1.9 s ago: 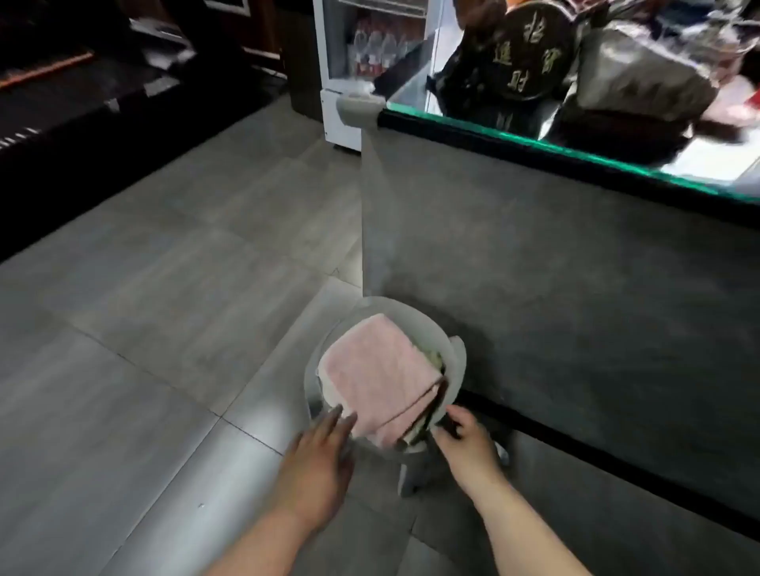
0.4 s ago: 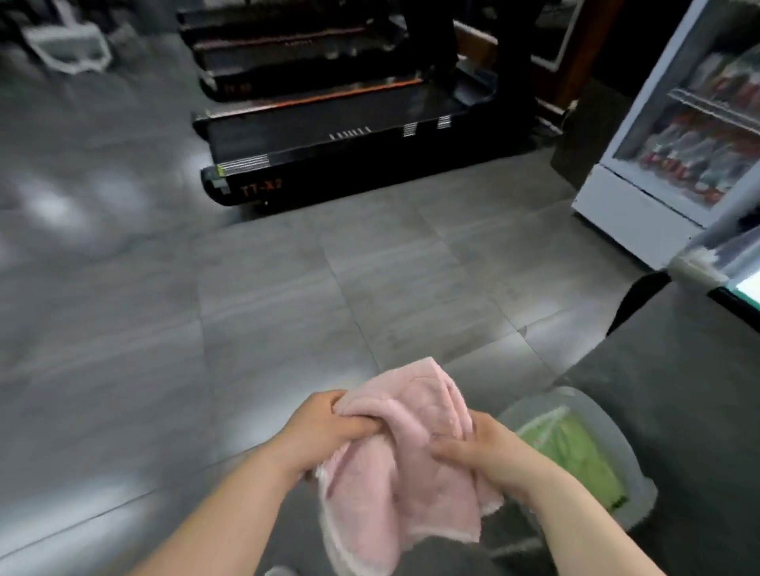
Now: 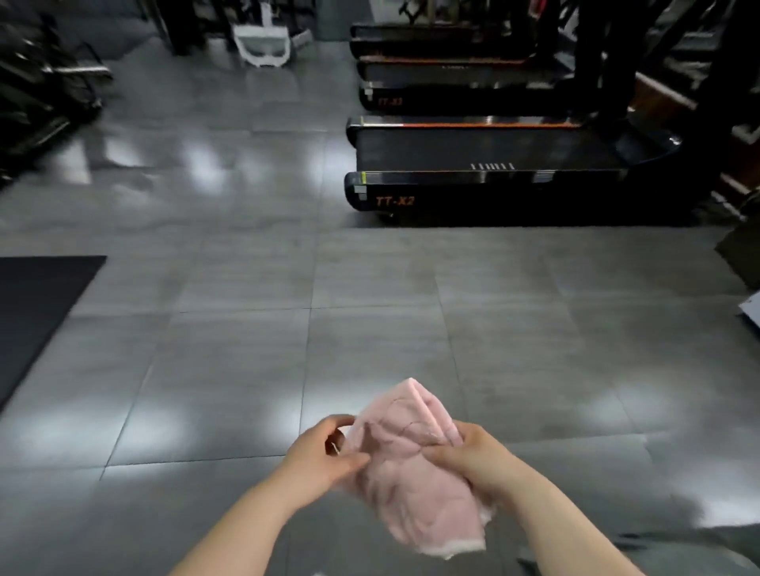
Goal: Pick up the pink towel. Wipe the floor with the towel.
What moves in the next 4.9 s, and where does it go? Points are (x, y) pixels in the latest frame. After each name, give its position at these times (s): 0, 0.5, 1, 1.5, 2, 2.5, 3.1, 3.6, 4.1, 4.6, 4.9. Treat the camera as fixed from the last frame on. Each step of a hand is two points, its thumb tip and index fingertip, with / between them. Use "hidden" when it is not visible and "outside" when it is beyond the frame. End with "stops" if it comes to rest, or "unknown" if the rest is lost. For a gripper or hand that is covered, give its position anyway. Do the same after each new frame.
pink towel: (416, 466) (274, 346) (257, 268) (331, 276) (326, 337) (358, 325) (308, 319) (255, 306) (293, 305) (354, 312) (297, 329)
left hand: (373, 454)/(365, 424) (258, 340)/(247, 344) (241, 284)/(239, 278) (264, 311)/(266, 315) (274, 342)/(268, 333) (273, 344)/(266, 334) (240, 349)/(221, 354) (235, 344)/(218, 355) (239, 348)/(221, 355) (283, 333)/(268, 332) (280, 339)/(269, 334)
right hand: (423, 454)/(418, 447) (295, 347)/(292, 348) (267, 272)/(266, 273) (328, 296)/(329, 294) (307, 352)/(320, 338) (349, 335)/(357, 327) (302, 336)/(300, 326) (245, 318)/(240, 307) (290, 319)/(286, 313) (345, 327)/(350, 326) (297, 353)/(292, 341)

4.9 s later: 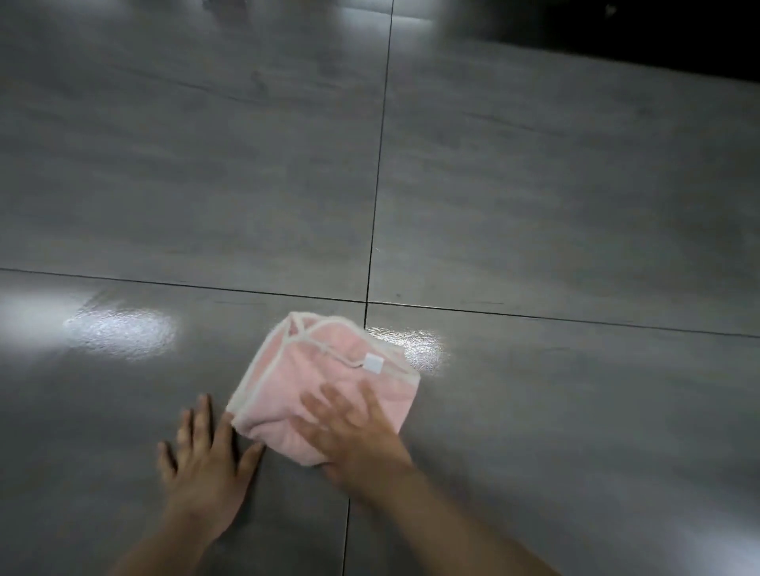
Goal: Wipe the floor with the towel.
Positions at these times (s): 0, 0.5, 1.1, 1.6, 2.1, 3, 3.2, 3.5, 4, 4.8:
pink towel: (324, 386) (338, 350) (521, 308) (436, 237) (280, 244) (437, 179) (268, 285) (461, 206) (240, 263) (303, 133)
left hand: (261, 423)/(224, 389) (255, 429)/(224, 386) (196, 351)/(196, 305) (215, 274)/(190, 243) (180, 255)/(137, 249) (207, 285)/(149, 252) (200, 291)/(150, 250) (189, 284)/(149, 259) (161, 305)/(101, 265) (69, 280)/outside
right hand: (320, 477)/(304, 419) (355, 360)/(330, 385) (566, 275)/(547, 292) (394, 271)/(431, 231) (310, 305)/(265, 245) (409, 222)/(418, 200) (294, 325)/(263, 288) (442, 246)/(449, 223) (235, 320)/(207, 290) (281, 156)/(287, 142)

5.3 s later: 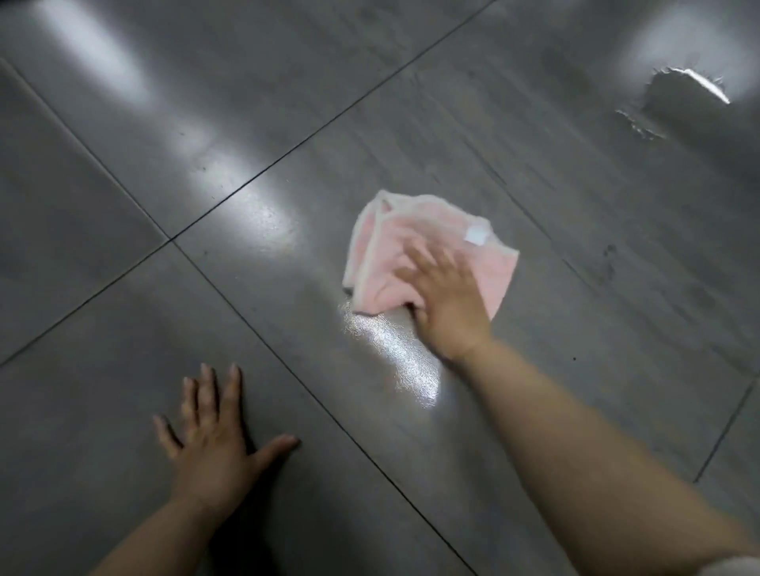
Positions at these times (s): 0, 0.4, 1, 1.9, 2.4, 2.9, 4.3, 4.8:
pink towel: (427, 254) (366, 353) (409, 447) outside outside (678, 483) (732, 492) (544, 330)
left hand: (300, 437)/(228, 356) (301, 431)/(226, 355) (280, 437)/(239, 365) (439, 481)/(418, 406) (496, 450)/(441, 371) (487, 465)/(439, 376) (431, 448)/(377, 386) (389, 455)/(375, 395)
right hand: (411, 305)/(396, 279) (358, 422)/(327, 382) (421, 518)/(390, 467) outside outside (671, 573)/(657, 498) (665, 519)/(676, 491) (533, 393)/(525, 358)

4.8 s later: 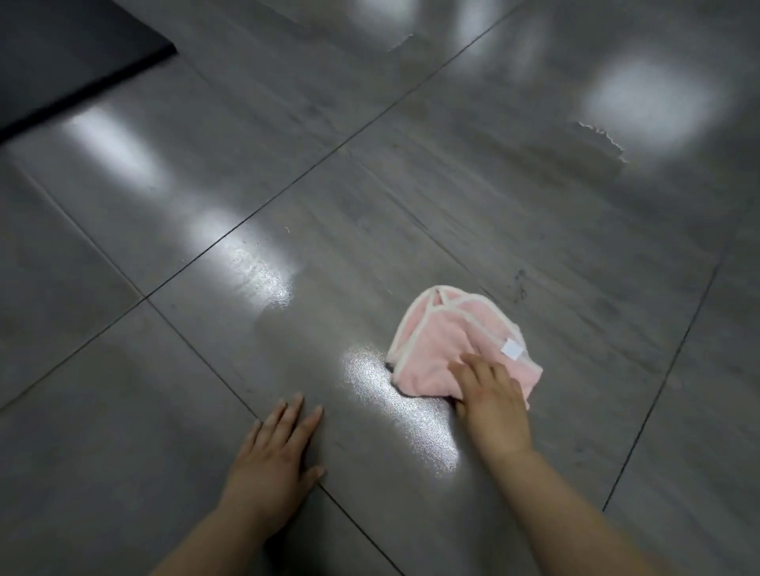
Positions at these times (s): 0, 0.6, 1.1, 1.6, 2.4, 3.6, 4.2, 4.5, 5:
pink towel: (461, 347) (511, 202) (391, 86) (356, 150) (213, 137) (341, 161) (477, 160) (374, 108) (411, 93)
left hand: (324, 470)/(319, 419) (292, 212)/(307, 168) (192, 139)/(194, 118) (176, 173)/(161, 156) (176, 157)/(153, 162) (213, 174)/(198, 173) (351, 128)/(334, 138) (345, 127)/(333, 149) (346, 129)/(331, 145)
right hand: (455, 404)/(449, 374) (535, 218)/(532, 228) (392, 106)/(401, 111) (324, 174)/(333, 158) (206, 164)/(193, 149) (355, 187)/(341, 169) (463, 187)/(466, 169) (364, 132)/(359, 114) (391, 120)/(397, 89)

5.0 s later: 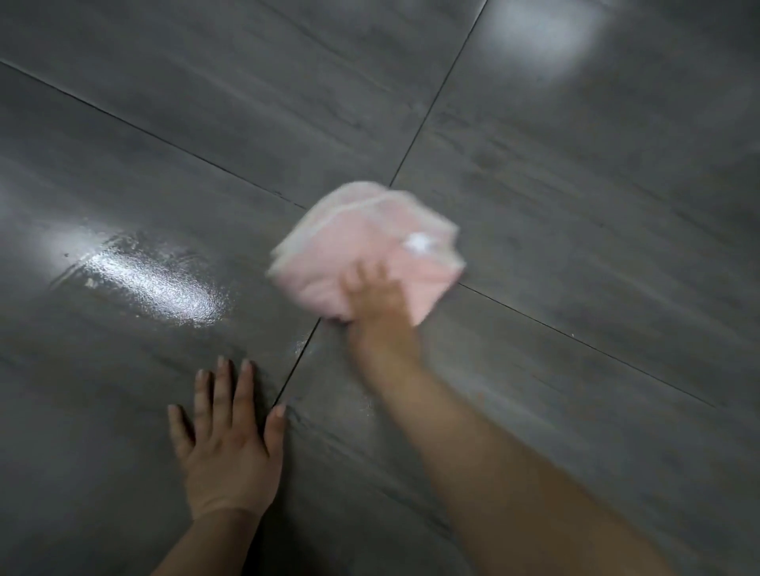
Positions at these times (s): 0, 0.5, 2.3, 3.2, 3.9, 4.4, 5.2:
pink towel: (366, 253) (411, 234) (221, 290) outside (268, 517) outside (664, 498)
left hand: (278, 390)/(251, 371) (265, 387)/(237, 369) outside outside outside/(110, 519) (376, 547)/(368, 434) (513, 485)/(448, 387)
right hand: (343, 305)/(342, 251) (385, 294)/(386, 255) (184, 350)/(211, 282) outside outside/(279, 534) outside (599, 537)/(613, 459)

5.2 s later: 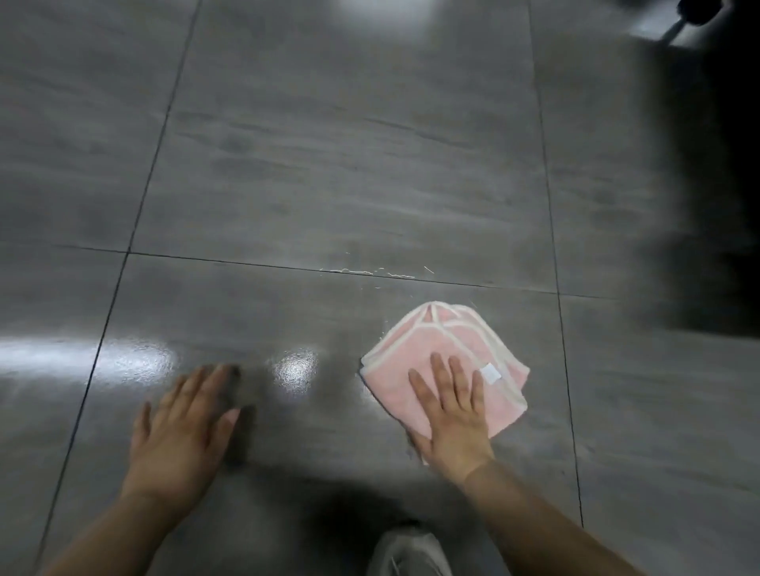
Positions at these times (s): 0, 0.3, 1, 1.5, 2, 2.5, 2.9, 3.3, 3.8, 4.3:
pink towel: (444, 374) (369, 340) (385, 250) (310, 210) (340, 251) (489, 278) (493, 340) (454, 262) (503, 195) (512, 286)
left hand: (234, 415)/(218, 356) (271, 355)/(242, 327) (279, 317)/(226, 285) (211, 297)/(175, 266) (214, 297)/(177, 267) (213, 301)/(178, 268) (306, 310)/(274, 277) (314, 319)/(276, 278) (298, 320)/(273, 310) (308, 321)/(272, 281)
right hand: (401, 425)/(404, 359) (356, 390)/(338, 352) (361, 284)/(353, 245) (280, 247)/(273, 204) (320, 308)/(310, 269) (439, 316)/(456, 282) (488, 410)/(469, 345) (406, 270)/(421, 235) (464, 196)/(482, 177) (487, 321)/(483, 280)

